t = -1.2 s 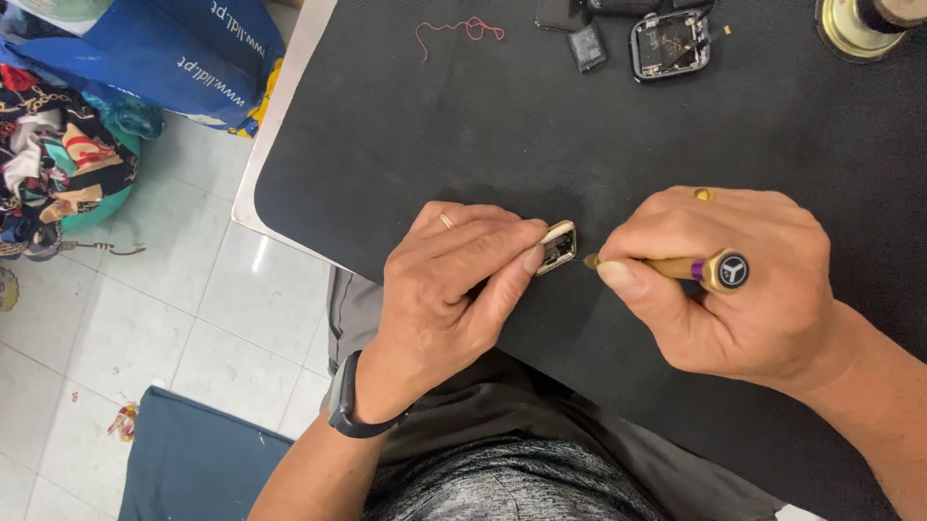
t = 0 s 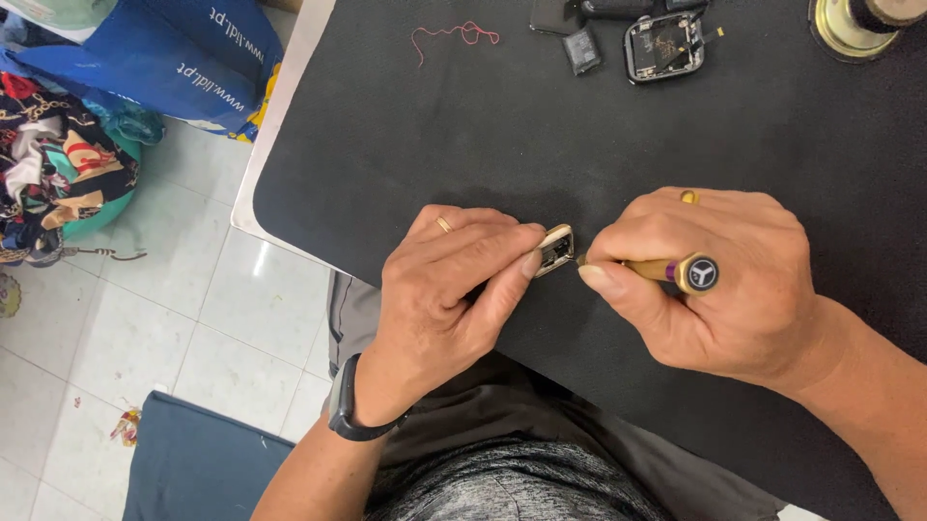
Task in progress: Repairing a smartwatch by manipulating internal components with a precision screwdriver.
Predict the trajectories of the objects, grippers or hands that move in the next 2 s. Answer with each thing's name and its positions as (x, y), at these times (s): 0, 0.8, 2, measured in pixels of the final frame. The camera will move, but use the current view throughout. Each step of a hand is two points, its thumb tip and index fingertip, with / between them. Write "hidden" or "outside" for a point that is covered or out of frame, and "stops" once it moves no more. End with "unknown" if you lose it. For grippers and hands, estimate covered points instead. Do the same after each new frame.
gold precision screwdriver: (655, 269) (634, 275) (639, 274)
right hand: (596, 257)/(603, 266) (562, 266)/(592, 266) (570, 270)/(586, 263)

